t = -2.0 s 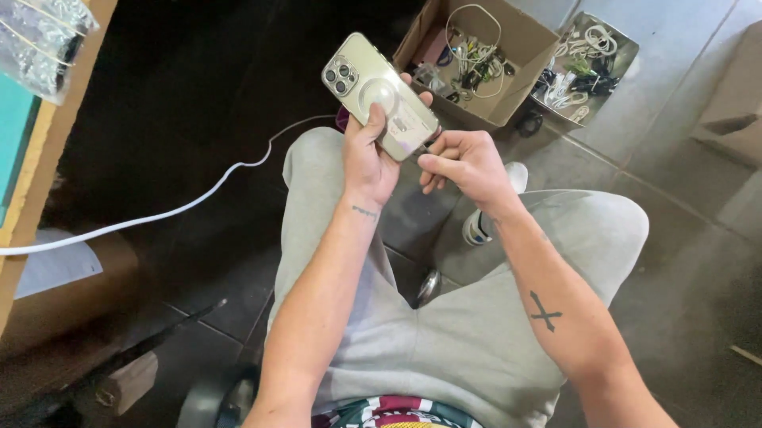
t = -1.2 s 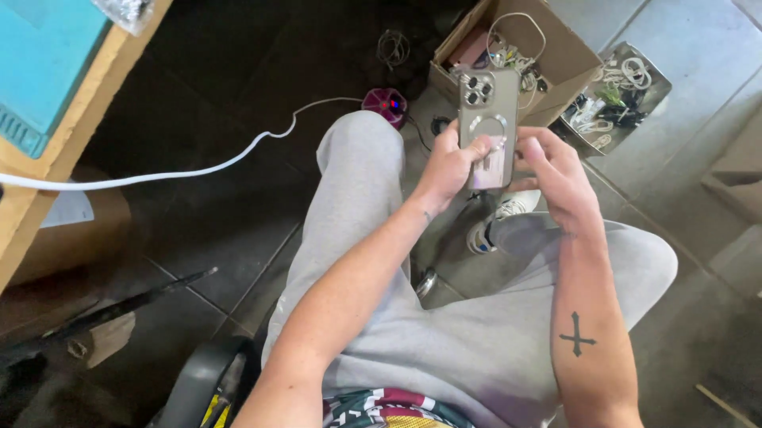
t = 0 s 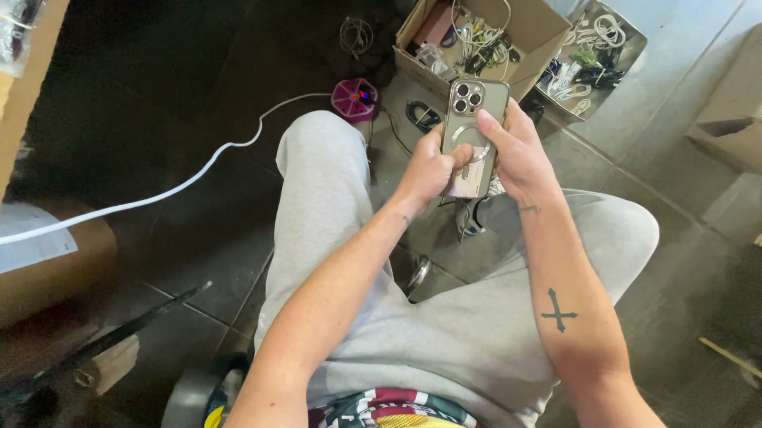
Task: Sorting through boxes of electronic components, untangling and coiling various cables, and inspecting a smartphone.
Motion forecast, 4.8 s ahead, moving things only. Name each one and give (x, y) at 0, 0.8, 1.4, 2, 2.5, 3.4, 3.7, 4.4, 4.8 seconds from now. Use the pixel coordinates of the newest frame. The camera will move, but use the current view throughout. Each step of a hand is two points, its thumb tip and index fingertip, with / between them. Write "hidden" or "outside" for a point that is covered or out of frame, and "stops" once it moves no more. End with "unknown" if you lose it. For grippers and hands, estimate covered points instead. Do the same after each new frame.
gold smartphone in clear case: (474, 138) (472, 139) (383, 82) (357, 96) outside outside stops
black charging cable: (458, 208) (459, 209) (452, 177) (435, 179) (454, 174) (485, 109) (511, 87) (522, 50) (438, 90)
left hand: (478, 150)/(476, 132) (477, 151)/(475, 134) (397, 91)/(382, 76) (367, 106)/(342, 84) outside (273, 108)/(287, 109) (374, 99)/(375, 96) (364, 115)/(359, 121) (394, 104)/(392, 112)
right hand: (474, 113)/(476, 98) (475, 114)/(476, 98) (430, 148)/(419, 151) (406, 160)/(404, 175) (429, 141)/(417, 156) (502, 78)/(483, 83) (527, 75)/(506, 76) (529, 56)/(508, 72) (499, 73)/(500, 59)

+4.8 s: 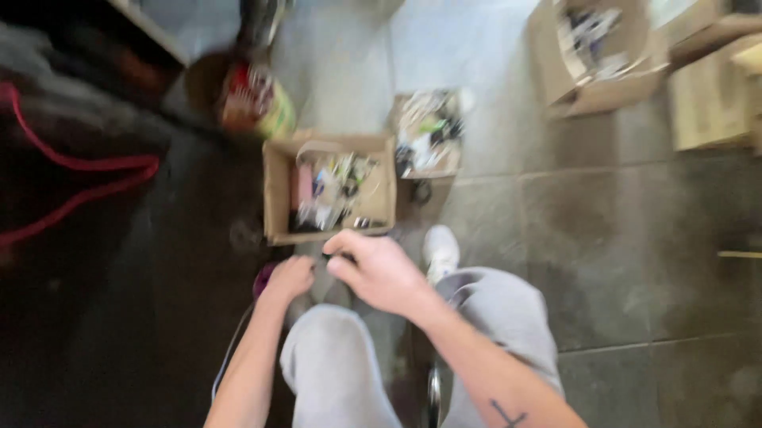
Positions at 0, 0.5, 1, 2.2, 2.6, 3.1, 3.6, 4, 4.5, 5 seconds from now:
black charging cable: (321, 259) (335, 317) (298, 339) (268, 386) outside outside outside outside outside (334, 400)
left hand: (307, 270)/(311, 275) (338, 343)/(347, 343) (261, 382)/(283, 398) (172, 338)/(200, 344) outside outside outside (340, 427)/(335, 422) outside (353, 425)/(350, 403)
right hand: (333, 262)/(327, 249) (341, 295)/(335, 298) (336, 333)/(335, 322) (324, 406)/(334, 398) outside outside outside outside outside/(335, 427) (351, 388)/(347, 374)

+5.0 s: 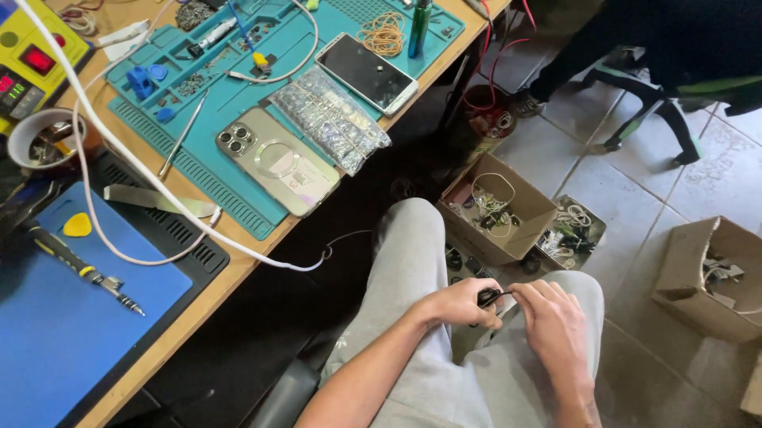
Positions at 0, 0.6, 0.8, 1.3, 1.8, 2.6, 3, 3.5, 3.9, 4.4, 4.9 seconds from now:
black charging cable: (489, 297) (469, 277) (472, 281) (500, 302) (491, 302) (483, 304) (491, 298) (510, 304) (508, 309) (502, 315) (498, 323)
left hand: (496, 319)/(500, 306) (484, 265)/(484, 277) (486, 271)/(483, 279) (490, 310)/(499, 298) (487, 318)/(489, 307) (474, 319)/(474, 293) (487, 317)/(459, 313) (502, 320)/(493, 313) (509, 316)/(489, 329) (506, 316)/(506, 323) (510, 319)/(513, 313)
right hand: (513, 296)/(510, 290) (477, 295)/(477, 293) (496, 295)/(491, 288) (489, 306)/(493, 301) (497, 301)/(513, 318) (499, 292)/(506, 311) (497, 283)/(492, 287) (534, 292)/(504, 273) (502, 284)/(496, 287) (511, 281)/(503, 268) (516, 284)/(502, 273)

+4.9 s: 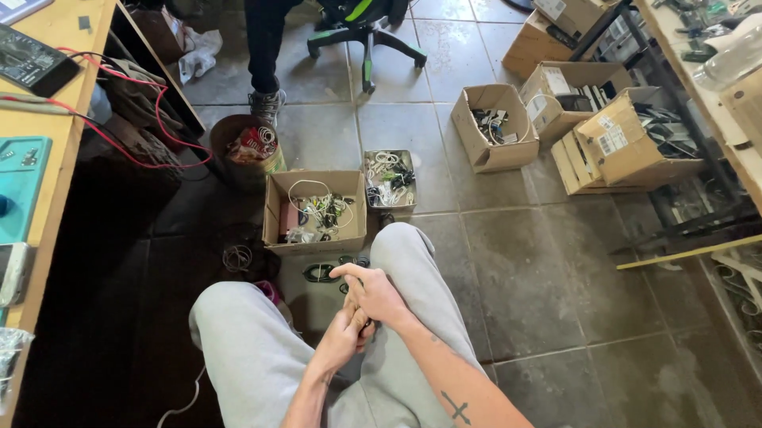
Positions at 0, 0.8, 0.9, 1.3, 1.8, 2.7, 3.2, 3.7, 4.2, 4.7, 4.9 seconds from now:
black charging cable: (363, 319) (358, 314) (363, 310) (364, 288) (330, 252) (310, 246) (318, 262) (289, 269) (292, 297) hidden hidden
tan rubber band: hidden hidden hidden hidden hidden outside (354, 223) (388, 257) (376, 252) (368, 188) (356, 169)
left hand: (369, 307)/(372, 296) (357, 309)/(368, 324) (364, 303)/(364, 309) (397, 299)/(392, 297) (338, 261)/(354, 284) (318, 255)/(329, 272) (323, 270)/(333, 284) (301, 262)/(289, 269) (296, 287)/(299, 285) (345, 278)/(348, 282) (342, 268)/(344, 272)
right hand: (348, 279)/(332, 280) (348, 285)/(348, 295) (350, 277)/(347, 284) (342, 273)/(324, 269) (41, 262)/(30, 263) outside (348, 231)/(342, 221) (393, 252)/(373, 250) (362, 254)/(352, 235) (354, 175)/(344, 179) (341, 173)/(342, 176)

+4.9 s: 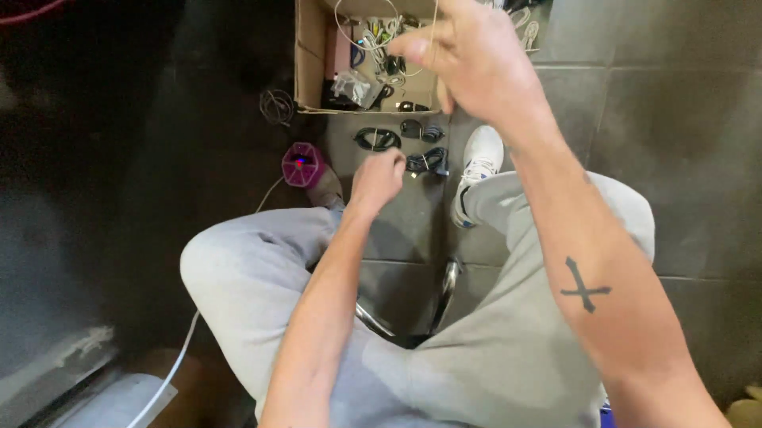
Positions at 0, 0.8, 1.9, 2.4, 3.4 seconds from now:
tan rubber band: (433, 30) (469, 86) hidden hidden hidden
bunch of white and grey coiled cables: (381, 42) (381, 42) (384, 67) (420, 73) (398, 86)
left hand: (398, 162)/(400, 164) (373, 75)/(370, 77) (365, 131)/(359, 125) (378, 116)/(362, 90) (338, 109)/(330, 98)
right hand: (401, 41)/(403, 40) (493, 99)/(455, 73) (363, 113)/(366, 89) (377, 128)/(368, 114) (371, 105)/(357, 102)

